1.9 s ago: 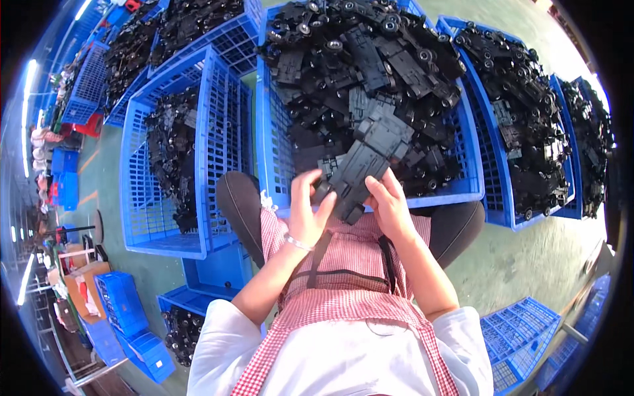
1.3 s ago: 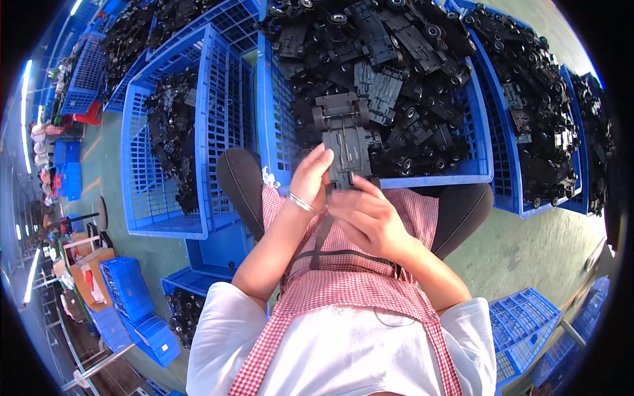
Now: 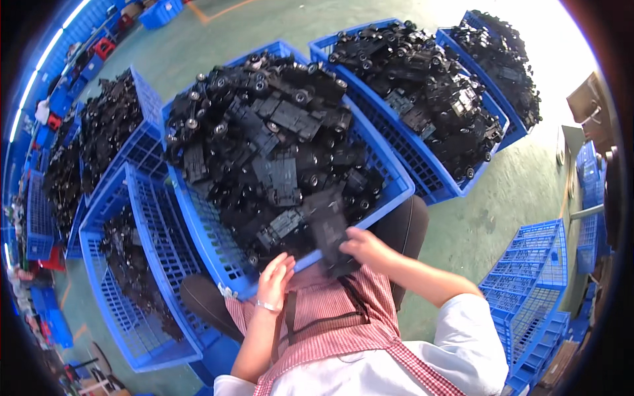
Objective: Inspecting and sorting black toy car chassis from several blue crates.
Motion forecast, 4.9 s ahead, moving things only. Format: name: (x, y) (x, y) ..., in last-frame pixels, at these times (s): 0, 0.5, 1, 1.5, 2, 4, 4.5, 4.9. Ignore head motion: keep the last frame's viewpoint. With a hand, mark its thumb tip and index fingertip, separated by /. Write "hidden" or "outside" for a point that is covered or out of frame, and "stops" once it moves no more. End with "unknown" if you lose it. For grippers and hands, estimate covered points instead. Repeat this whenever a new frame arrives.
black toy car chassis: (330, 233) (463, 95) hidden hidden hidden hidden hidden hidden
black toy car chassis: (277, 180) (277, 180) (276, 171) (294, 203) (273, 236) hidden hidden hidden
black toy car chassis: hidden hidden hidden hidden hidden (313, 181) (323, 209) (293, 247)
left hand: (284, 265)/(285, 255) (270, 253)/(272, 247) (296, 180)/(259, 173) (294, 207)/(290, 212) (275, 236)/(280, 231) (314, 190)/(316, 176) (300, 225)/(288, 215) (274, 251)/(284, 247)
right hand: (343, 246)/(341, 244) (381, 157)/(379, 150) (344, 218)/(344, 211) (332, 224)/(331, 211) (324, 247)/(314, 230) (417, 206)/(418, 198) (341, 226)/(341, 208) (309, 259)/(295, 230)

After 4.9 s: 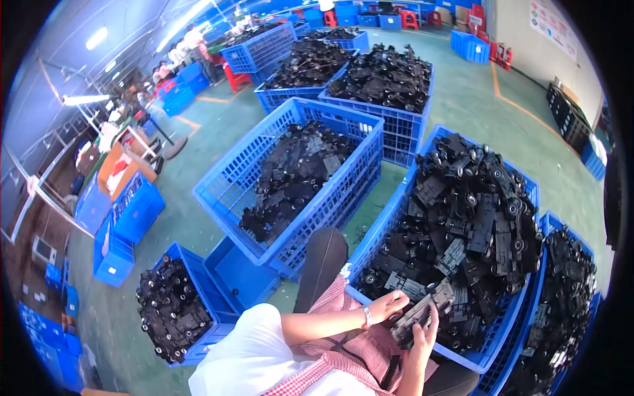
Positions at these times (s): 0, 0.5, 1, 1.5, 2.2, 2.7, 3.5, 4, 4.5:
black toy car chassis: (423, 312) (397, 293) (389, 284) (403, 284) (404, 291) (431, 322) (515, 390) stops
black toy car chassis: hidden hidden hidden hidden hidden hidden (441, 322) (464, 318) (438, 327)
left hand: (408, 298)/(409, 303) (399, 283)/(405, 286) (397, 281)/(401, 282) (389, 268)/(416, 285) (392, 273)/(417, 292) (409, 295)/(410, 299) (420, 319)/(434, 310) (421, 310)/(420, 319) (425, 302)/(433, 312)
right hand: (415, 328)/(432, 305) (401, 324)/(404, 312) (401, 336)/(396, 331) (428, 331)/(427, 321) (426, 325)/(423, 316) (425, 343)/(425, 336) (478, 369)/(493, 365) (439, 336)/(443, 326) (431, 331)/(425, 327)

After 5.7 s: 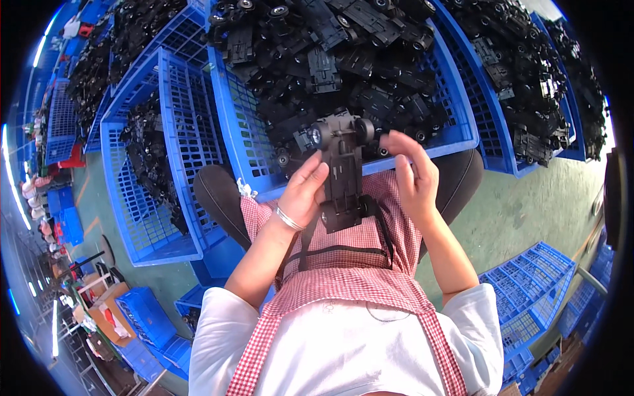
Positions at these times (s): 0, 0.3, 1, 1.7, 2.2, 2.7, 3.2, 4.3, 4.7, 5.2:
black toy car chassis: (342, 170) (339, 167) (548, 141) (545, 138) (545, 138) (545, 138) (545, 138) (545, 138) (545, 138) hidden
black toy car chassis: hidden hidden hidden (359, 140) (366, 153) (356, 151) (338, 150) (347, 163) (345, 162) (540, 126)
left hand: (325, 164)/(337, 149) (317, 159)/(327, 146) (384, 151)/(383, 132) (369, 129)/(366, 132) (334, 160)/(336, 157) (328, 167)/(337, 137) (332, 151)/(340, 145) (342, 169)/(335, 173) (338, 163)/(344, 160) (305, 163)/(296, 143)
right hand: (394, 157)/(390, 138) (379, 170)/(375, 153) (522, 155)/(537, 159) (444, 156)/(445, 142) (398, 150)/(383, 141) (391, 180)/(384, 143) (392, 187)/(383, 158) (400, 152)/(398, 131) (375, 173)/(373, 155) (541, 138)/(541, 134)

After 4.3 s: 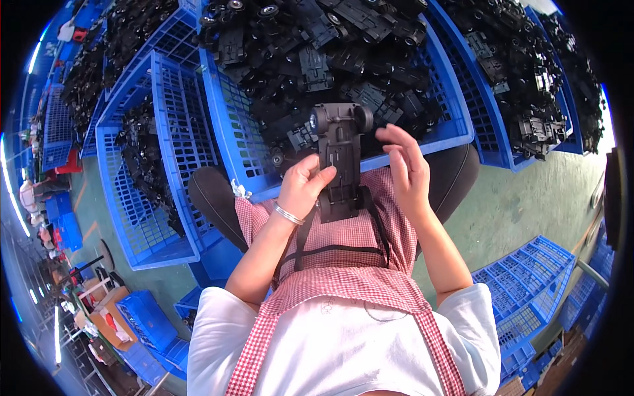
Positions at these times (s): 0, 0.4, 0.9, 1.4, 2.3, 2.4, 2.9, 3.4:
black toy car chassis: (340, 161) (338, 160) (537, 120) (524, 119) stops
black toy car chassis: hidden hidden hidden (301, 160) (322, 135) (328, 150) (319, 142) (317, 149)
left hand: (334, 168)/(328, 172) (331, 161)/(337, 159) (300, 162)/(291, 142) (324, 172)/(308, 148) (301, 116)/(295, 95) (306, 124)/(308, 111) (289, 127)/(332, 117) (288, 139)/(330, 128)
right hand: (393, 150)/(390, 127) (369, 171)/(366, 153) (538, 131)/(537, 128) (488, 140)/(495, 127) (365, 169)/(368, 136) (353, 175)/(353, 143) (360, 197)/(366, 157) (387, 172)/(378, 156)

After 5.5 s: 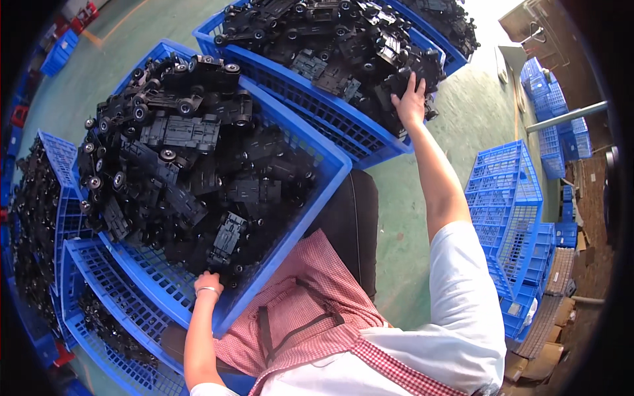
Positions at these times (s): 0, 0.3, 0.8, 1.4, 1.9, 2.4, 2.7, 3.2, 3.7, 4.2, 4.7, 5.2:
black toy car chassis: (408, 84) (403, 88) (402, 81) (398, 84) (397, 77) (408, 72) (408, 79) hidden hidden hidden hidden hidden
black toy car chassis: (227, 239) (213, 276) (210, 283) (243, 270) (254, 256) (252, 266) (245, 257) (238, 282) (230, 281) (248, 296) (266, 270) (423, 43)
left hand: (219, 285)/(217, 277) (206, 292)/(200, 290) (202, 304)/(202, 286) (236, 290)/(240, 272) (246, 277)/(249, 260) (245, 283)/(250, 266) (239, 277)/(245, 256) (199, 290)/(229, 258) (193, 295)/(218, 262) (209, 306)/(248, 278) (243, 268)/(257, 258) (235, 279)/(234, 270)
right hand: (391, 98)/(412, 75) (375, 115)/(388, 85) (375, 103)/(390, 83) (364, 115)/(379, 80) (364, 113)/(378, 90) (390, 87)/(401, 74) (349, 111)/(350, 95) (277, 307)/(257, 283) (285, 286)/(269, 281) (259, 277)/(240, 261) (290, 273)/(280, 257) (432, 55)/(429, 61)

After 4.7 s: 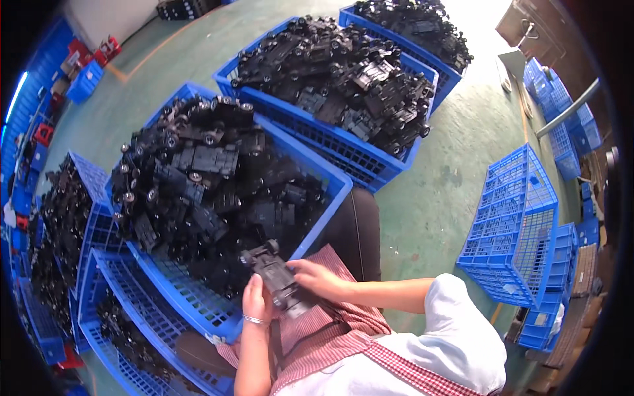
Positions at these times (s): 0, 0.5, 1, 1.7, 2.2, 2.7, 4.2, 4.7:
black toy car chassis: (276, 279) (412, 66) hidden hidden hidden hidden hidden hidden
black toy car chassis: hidden hidden hidden (233, 270) (226, 274) (245, 281) (346, 166) (389, 101)
left hand: (255, 273)/(269, 267) (250, 289)/(249, 282) (226, 285)/(217, 284) (250, 270)/(245, 269) (229, 281)/(237, 276) (235, 295)/(252, 290) (268, 283)/(266, 276) (276, 288)/(270, 278)
right hand: (296, 278)/(288, 266) (411, 77)/(413, 83) (340, 182)/(334, 175) (356, 183)/(351, 178) (267, 285)/(248, 272) (292, 288)/(278, 286) (363, 190)/(363, 190) (363, 152)/(361, 146)

